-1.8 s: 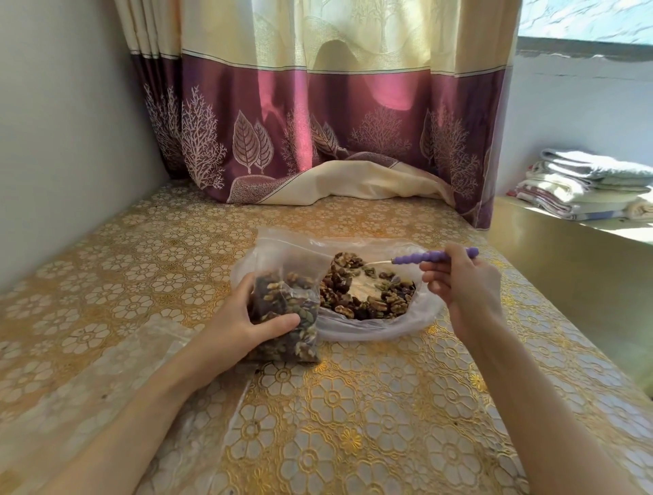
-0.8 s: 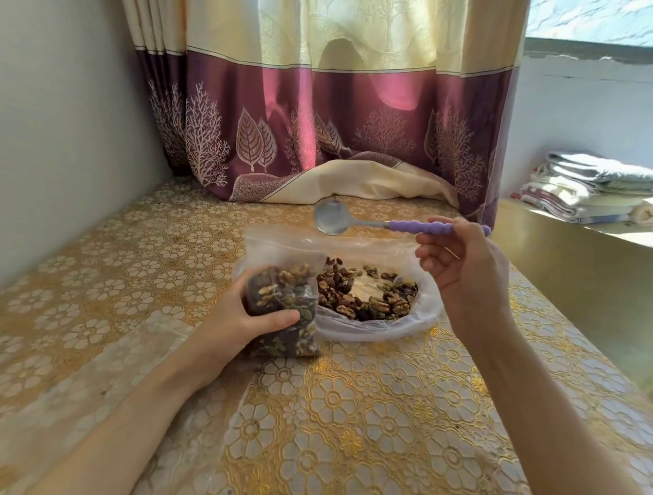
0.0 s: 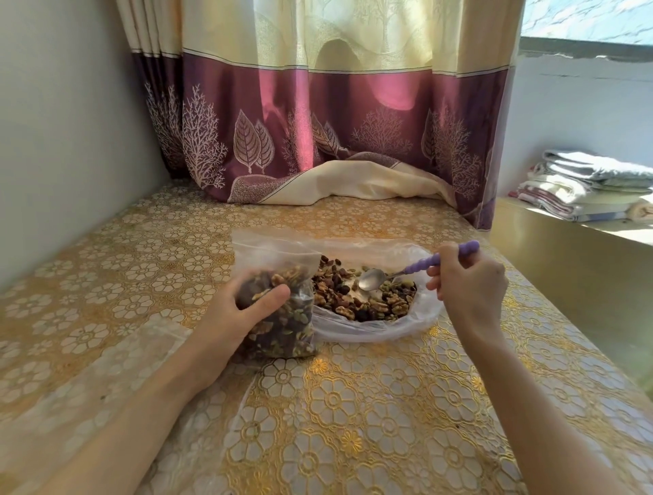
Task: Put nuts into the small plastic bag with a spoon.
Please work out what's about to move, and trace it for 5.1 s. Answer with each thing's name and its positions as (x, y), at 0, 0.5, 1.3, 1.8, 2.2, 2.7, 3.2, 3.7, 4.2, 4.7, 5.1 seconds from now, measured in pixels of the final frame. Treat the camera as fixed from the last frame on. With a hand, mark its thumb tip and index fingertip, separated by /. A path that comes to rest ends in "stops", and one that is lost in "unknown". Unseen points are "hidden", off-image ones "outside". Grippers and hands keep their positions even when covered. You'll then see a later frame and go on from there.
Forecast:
metal spoon with purple handle: (414, 267) (379, 276) (392, 239) (352, 239) (387, 232) (399, 264) (365, 269) (371, 270) (384, 233) (341, 238) (389, 228)
small zip bag filled with nuts: (276, 301) (279, 302) (283, 303) (282, 302) (280, 301) (264, 297) (267, 297) (272, 297) (275, 297) (275, 297) (263, 301)
left hand: (290, 293)/(289, 276) (288, 290)/(288, 278) (295, 299)/(288, 275) (302, 310)/(291, 276) (299, 312)/(286, 283) (286, 298)/(273, 272) (289, 299)/(274, 271) (290, 302)/(274, 271) (296, 305)/(278, 277) (299, 305)/(281, 272) (280, 277)/(272, 266)
right hand: (447, 245)/(428, 267) (403, 258)/(387, 277) (434, 229)/(414, 242) (396, 226)/(378, 232) (427, 227)/(410, 232) (426, 245)/(405, 261) (391, 256)/(366, 271) (399, 258)/(381, 273) (426, 222)/(399, 238) (386, 231)/(368, 230) (433, 219)/(412, 228)

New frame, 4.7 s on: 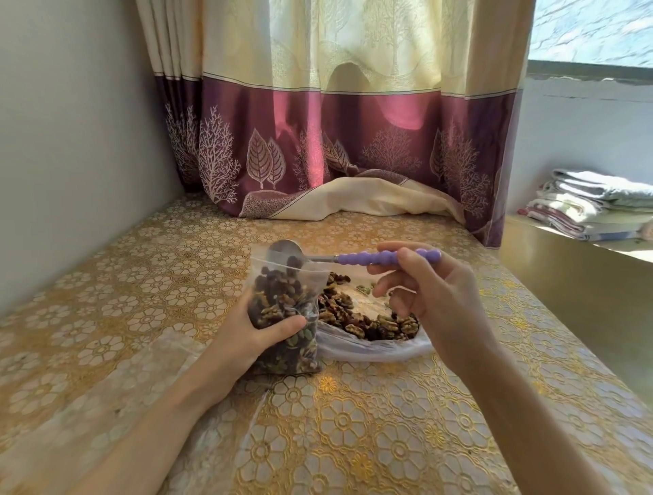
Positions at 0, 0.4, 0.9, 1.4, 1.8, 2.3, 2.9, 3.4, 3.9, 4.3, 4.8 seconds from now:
metal spoon with purple handle: (353, 258) (404, 249) (419, 283) (390, 297) (394, 295) (411, 255) (376, 260) (429, 271) (420, 294) (417, 298) (423, 275)
small zip bag filled with nuts: (287, 314) (276, 318) (277, 322) (282, 320) (291, 316) (302, 322) (302, 325) (279, 315) (282, 316) stops
left hand: (311, 323)/(292, 289) (293, 295)/(285, 283) (281, 287)/(284, 282) (294, 295)/(284, 282) (316, 339)/(293, 294) (324, 335)/(307, 302) (321, 335)/(308, 304) (308, 328)/(296, 292) (309, 318)/(297, 290) (301, 327)/(292, 289) (305, 333)/(293, 294)
right hand: (398, 252)/(379, 251) (444, 241)/(423, 249) (445, 256)/(427, 281) (418, 275)/(403, 296) (426, 280)/(413, 292) (454, 237)/(430, 255) (419, 242)/(400, 249) (462, 246)/(446, 258) (445, 260)/(428, 279) (446, 269)/(430, 287) (464, 251)/(443, 266)

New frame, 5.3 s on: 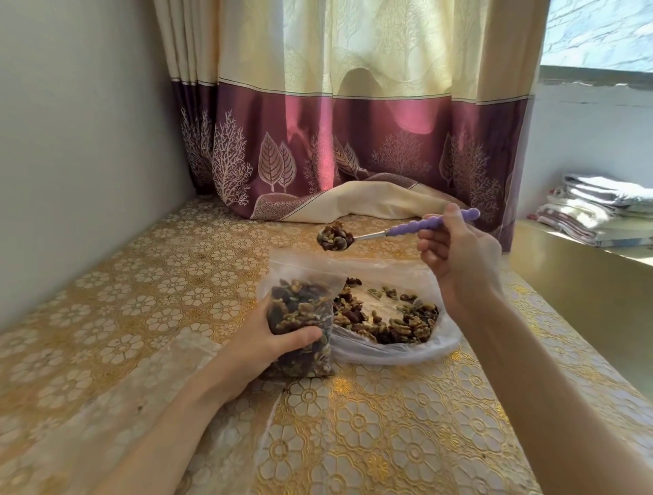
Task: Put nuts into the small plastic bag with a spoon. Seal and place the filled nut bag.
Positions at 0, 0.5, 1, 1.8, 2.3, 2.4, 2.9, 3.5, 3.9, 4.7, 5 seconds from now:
metal spoon with purple handle: (398, 230) (374, 232) (439, 291) (486, 346) stops
small zip bag filled with nuts: (303, 316) (301, 318) (305, 311) (333, 332) (346, 338) (346, 334) (348, 348) (363, 369) (363, 363) stops
left hand: (322, 337)/(311, 300) (314, 329)/(312, 301) (323, 335)/(313, 290) (343, 357)/(337, 312) (352, 349)/(349, 301) (345, 346)/(346, 300) (346, 328)/(342, 314) (360, 334)/(360, 313) (352, 312)/(352, 303) (328, 308)/(328, 303) (328, 304)/(328, 305)
right hand: (447, 204)/(423, 223) (424, 211)/(402, 222) (480, 285)/(462, 294) (409, 291)/(415, 295) (359, 326)/(355, 301) (347, 344)/(345, 305) (372, 317)/(356, 310) (371, 326)/(358, 316) (395, 308)/(371, 310) (410, 301)/(399, 304) (408, 299)/(401, 305)

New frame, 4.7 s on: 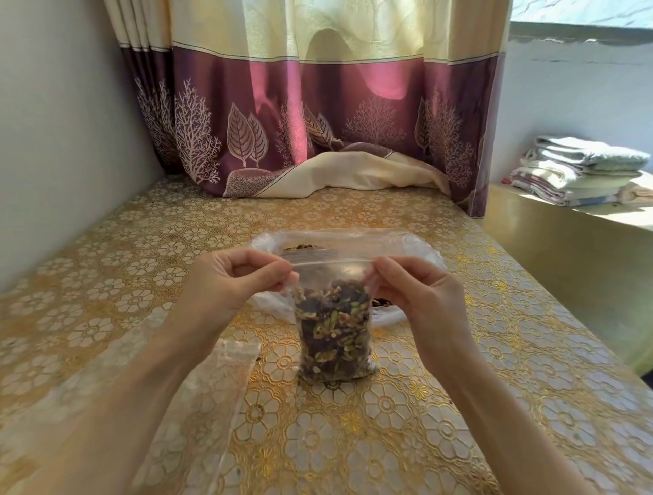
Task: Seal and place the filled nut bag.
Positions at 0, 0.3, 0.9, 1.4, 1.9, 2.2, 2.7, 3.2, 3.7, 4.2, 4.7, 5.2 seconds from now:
small zip bag filled with nuts: (334, 322) (334, 322) (333, 322) (333, 324) (335, 327) (336, 328) (335, 331) (335, 330) (333, 323) (333, 317) (339, 254) (430, 191)
left hand: (292, 273)/(294, 269) (292, 270)/(294, 271) (300, 268)/(307, 271) (309, 271)/(319, 276) (318, 276)/(331, 275) (329, 279)/(334, 281) (342, 283)/(340, 283) (346, 285)/(330, 296) (301, 277)/(286, 281) (339, 354)/(335, 301) (318, 280)/(328, 246) (239, 291)/(234, 259)
right hand: (377, 262)/(367, 267) (375, 261)/(368, 267) (363, 267)/(360, 274) (353, 270)/(351, 270) (346, 274)/(346, 272) (341, 278)/(340, 280) (336, 280)/(334, 282) (342, 281)/(338, 281) (373, 267)/(356, 270) (379, 262)/(363, 256) (322, 286)/(347, 227) (429, 202)/(451, 179)

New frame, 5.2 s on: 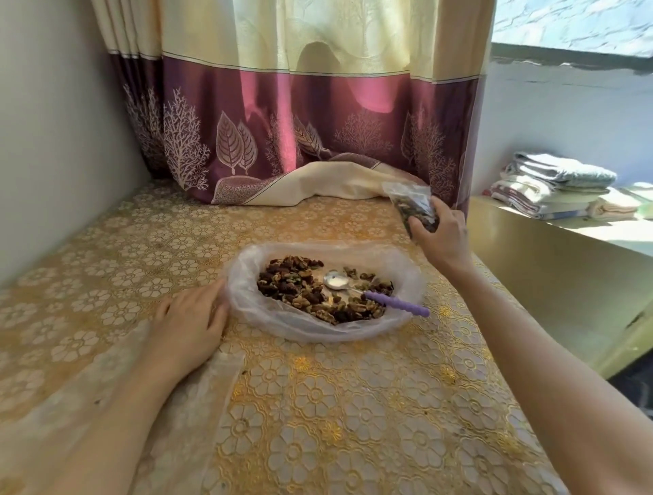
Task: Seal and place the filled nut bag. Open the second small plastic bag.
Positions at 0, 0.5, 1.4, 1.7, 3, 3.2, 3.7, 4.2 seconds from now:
small zip bag filled with nuts: (412, 207) (411, 240) (419, 251) stops
empty small clear zip bag: (187, 418) (187, 418) (158, 429) (163, 439) (260, 249) (235, 264) (224, 270) (243, 277)
left hand: (226, 302)/(221, 270) (227, 301)/(223, 270) (213, 286)/(225, 277) (222, 318)/(231, 316) (290, 263)/(271, 255) (257, 258)/(267, 272) (275, 283)/(274, 289) (277, 287)/(274, 301)
right hand: (411, 218)/(433, 195) (408, 243)/(421, 230) (199, 369)/(207, 353) (207, 360)/(211, 349) (303, 281)/(302, 260) (276, 298)/(277, 269) (269, 301)/(260, 282) (272, 299)/(259, 306)

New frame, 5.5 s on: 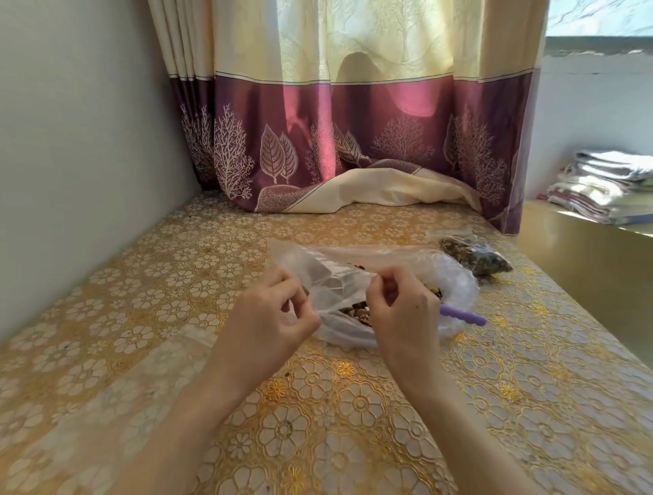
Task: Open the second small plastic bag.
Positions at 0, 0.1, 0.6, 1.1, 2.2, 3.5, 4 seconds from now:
empty small clear zip bag: (318, 280) (319, 282) (317, 286) (321, 277) (301, 276) (300, 317) (299, 311)
left hand: (314, 307)/(308, 323) (320, 312)/(311, 326) (321, 321)/(312, 333) (331, 311)/(320, 325) (340, 315)/(329, 313) (351, 347)/(337, 280) (337, 338)/(315, 271)
right hand: (372, 277)/(366, 282) (374, 279)/(370, 278) (370, 292)/(358, 284) (369, 280)/(352, 295) (325, 305)/(320, 281) (312, 305)/(325, 301) (391, 274)/(386, 271)

